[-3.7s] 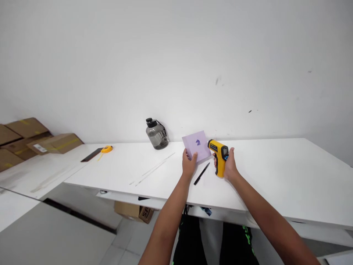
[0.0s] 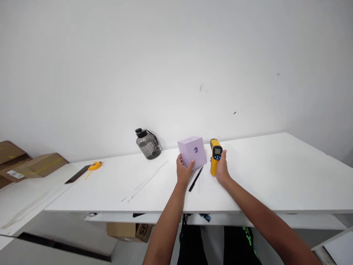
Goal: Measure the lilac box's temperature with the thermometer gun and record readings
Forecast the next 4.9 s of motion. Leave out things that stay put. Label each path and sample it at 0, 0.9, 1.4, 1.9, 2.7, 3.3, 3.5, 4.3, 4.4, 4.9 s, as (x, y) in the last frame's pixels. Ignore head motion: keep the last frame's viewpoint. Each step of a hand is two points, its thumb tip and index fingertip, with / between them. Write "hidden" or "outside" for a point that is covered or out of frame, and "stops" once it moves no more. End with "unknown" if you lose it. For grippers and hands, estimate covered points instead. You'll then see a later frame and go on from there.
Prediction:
yellow thermometer gun: (216, 155) hidden hidden (213, 158) (217, 152) (220, 150) (221, 151) (222, 147) (223, 147) (227, 144)
left hand: (193, 160)/(181, 154) (188, 157)/(177, 156) (188, 158)/(178, 156) (187, 159)/(176, 156) (183, 157)/(175, 157) (183, 157)/(176, 158) (183, 157)/(175, 157) (183, 156)/(179, 158) (183, 156)/(179, 157) (187, 156)/(181, 156)

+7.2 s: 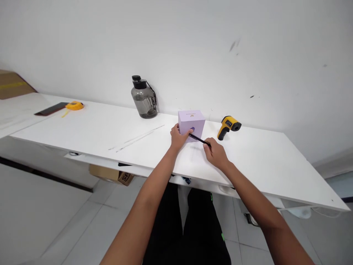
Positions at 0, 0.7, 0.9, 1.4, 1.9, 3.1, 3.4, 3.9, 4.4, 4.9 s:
black pen: (200, 140) (211, 149) (210, 149) (210, 149) (209, 148) (210, 148) (210, 149) (210, 149) (212, 150) (207, 154)
right hand: (203, 144)/(203, 144) (198, 146)/(200, 155) (198, 147)/(199, 155) (198, 147)/(199, 156) (198, 148)/(200, 156) (198, 147)/(201, 155) (199, 146)/(202, 156) (198, 147)/(201, 156) (200, 145)/(202, 155) (199, 145)/(199, 144)

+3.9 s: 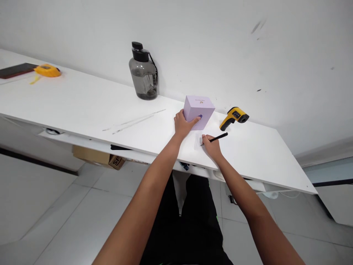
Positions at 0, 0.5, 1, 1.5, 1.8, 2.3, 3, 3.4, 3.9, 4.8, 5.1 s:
black pen: (215, 138) (217, 140) (212, 143) (207, 138) (203, 131) (205, 128) (207, 133) stops
right hand: (203, 135)/(204, 144) (205, 134)/(205, 144) (204, 133)/(203, 133) (207, 134)/(211, 128) (209, 135)/(212, 128) (210, 133)/(212, 128) (213, 129)/(213, 130) (213, 129)/(216, 129) (209, 131)/(210, 129) (211, 132)/(210, 127) (209, 134)/(209, 129)

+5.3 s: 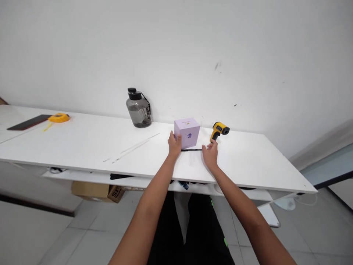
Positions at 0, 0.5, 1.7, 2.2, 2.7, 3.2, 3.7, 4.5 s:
yellow thermometer gun: (219, 131) (217, 130) (204, 139) (200, 141) (197, 143) stops
left hand: (179, 133)/(173, 132) (188, 138)/(176, 131) unknown
right hand: (204, 146)/(209, 140) (208, 131)/(214, 133) (199, 141)/(194, 137) (194, 145)/(192, 140) (190, 146)/(189, 141) (191, 144)/(190, 140) (190, 146)/(190, 142) (190, 146)/(191, 144)

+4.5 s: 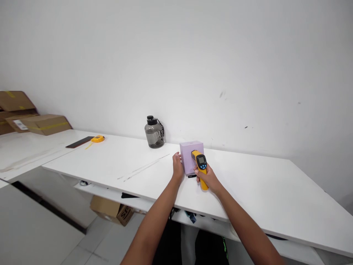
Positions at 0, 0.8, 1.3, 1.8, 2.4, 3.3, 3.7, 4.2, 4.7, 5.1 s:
lilac box: (192, 157) (192, 157) (192, 157) (188, 154) (186, 151) stops
yellow thermometer gun: (201, 167) (201, 167) (201, 167) (222, 161) (218, 163) (214, 160) (212, 159) (208, 160) (203, 160) (204, 160)
left hand: (175, 153)/(179, 153) (177, 154)/(181, 153) (188, 155)/(179, 151) (189, 156)/(176, 151) (190, 159)/(173, 152) (189, 158)/(172, 151) (189, 158)/(172, 151) (195, 163)/(193, 157) (206, 170)/(197, 155) (202, 166)/(197, 154)
right hand: (194, 170)/(198, 167) (194, 171)/(196, 166) (195, 170)/(197, 164) (220, 156)/(220, 159) (219, 158)/(217, 159) (207, 160)/(212, 162) (205, 161)/(210, 162) (202, 163)/(207, 161) (200, 170)/(205, 159) (198, 168)/(209, 154)

